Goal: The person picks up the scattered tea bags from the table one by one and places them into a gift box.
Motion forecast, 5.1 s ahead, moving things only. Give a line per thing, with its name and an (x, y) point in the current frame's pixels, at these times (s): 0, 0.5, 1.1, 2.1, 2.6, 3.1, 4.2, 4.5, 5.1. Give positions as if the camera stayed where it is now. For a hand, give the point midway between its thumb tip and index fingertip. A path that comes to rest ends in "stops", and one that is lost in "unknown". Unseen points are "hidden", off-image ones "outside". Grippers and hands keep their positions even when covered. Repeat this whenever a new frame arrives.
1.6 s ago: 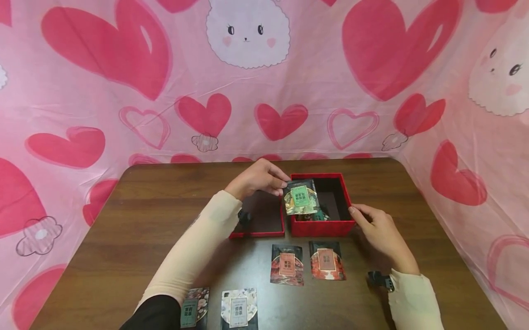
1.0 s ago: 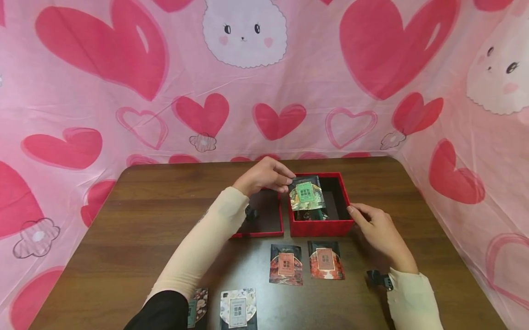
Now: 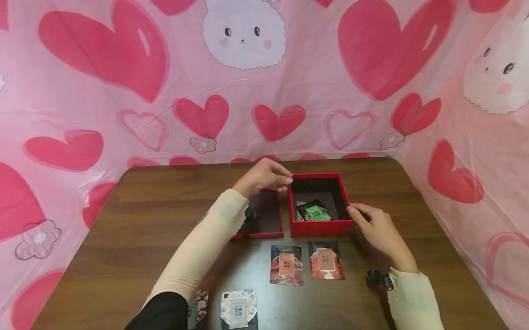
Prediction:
left hand: (293, 180) (288, 194) (282, 213) (281, 240) (279, 249) (277, 253) (275, 261) (275, 255) (279, 253)

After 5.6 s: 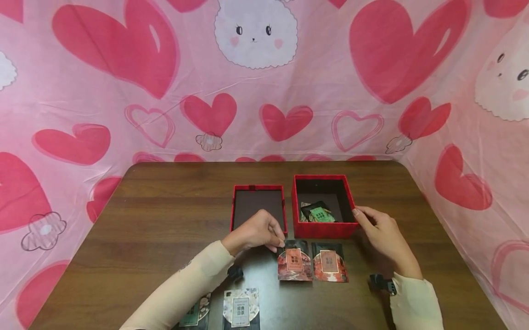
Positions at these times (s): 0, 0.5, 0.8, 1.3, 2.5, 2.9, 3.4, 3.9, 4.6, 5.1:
red and black tea bag: (294, 260) (296, 253) (297, 249) (301, 239) (312, 216) (317, 211) (321, 201) (323, 194) (320, 214) (320, 214)
left hand: (282, 246) (284, 239) (285, 234) (290, 225) (301, 203) (306, 199) (310, 188) (311, 181) (312, 182) (314, 187)

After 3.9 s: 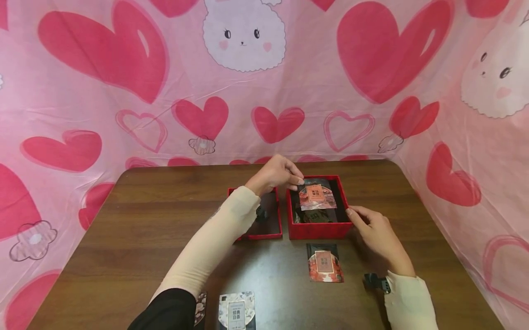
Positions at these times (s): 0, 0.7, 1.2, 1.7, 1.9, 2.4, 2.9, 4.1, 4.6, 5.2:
red and black tea bag: (316, 194) (313, 214) stops
left hand: (304, 182) (305, 183) (306, 188) (305, 204) (304, 211) (307, 223) (307, 233) (315, 255) stops

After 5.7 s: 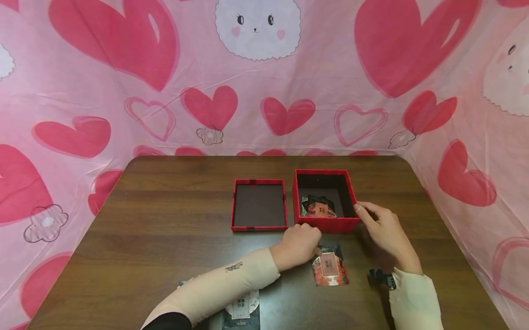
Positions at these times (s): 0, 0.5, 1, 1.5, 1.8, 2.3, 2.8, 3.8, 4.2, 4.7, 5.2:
orange-red and black tea bag: (329, 265) (328, 274) (330, 266) (331, 261) (332, 255) (327, 234) (322, 216) (321, 192) (321, 190) (323, 189) (320, 204)
left hand: (319, 255) (319, 255) (320, 247) (319, 242) (320, 236) (316, 218) (312, 201) (310, 179) stops

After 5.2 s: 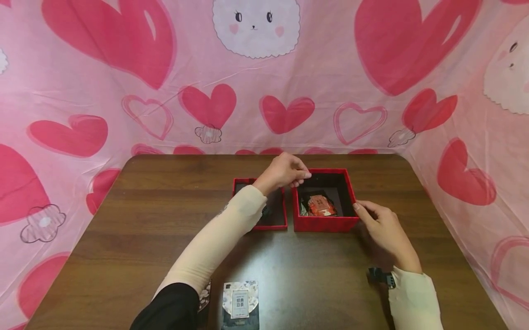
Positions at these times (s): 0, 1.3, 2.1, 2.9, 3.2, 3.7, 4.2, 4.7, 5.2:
teal and black tea bag: (204, 299) (204, 299) (204, 299) (204, 299) (204, 299) (204, 299) (187, 307) (193, 306) (195, 308)
left hand: (311, 177) (269, 204) (225, 231) (204, 260) (195, 270) (182, 286) (182, 290) (179, 289) (180, 296)

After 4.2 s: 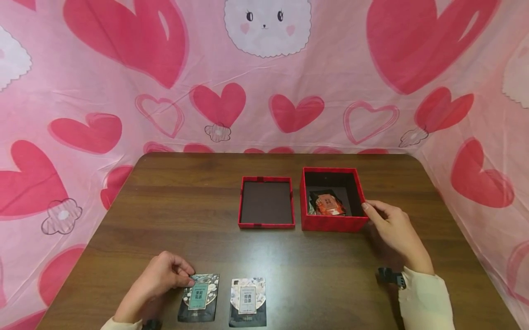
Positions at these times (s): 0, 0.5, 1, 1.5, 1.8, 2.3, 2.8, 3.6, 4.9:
teal and black tea bag: (199, 297) (202, 296) (203, 298) (201, 295) (198, 291) (205, 274) (217, 259) (237, 245) (271, 221)
left hand: (191, 285) (188, 284) (189, 291) (185, 283) (185, 274) (195, 257) (205, 243) (224, 229) (258, 205)

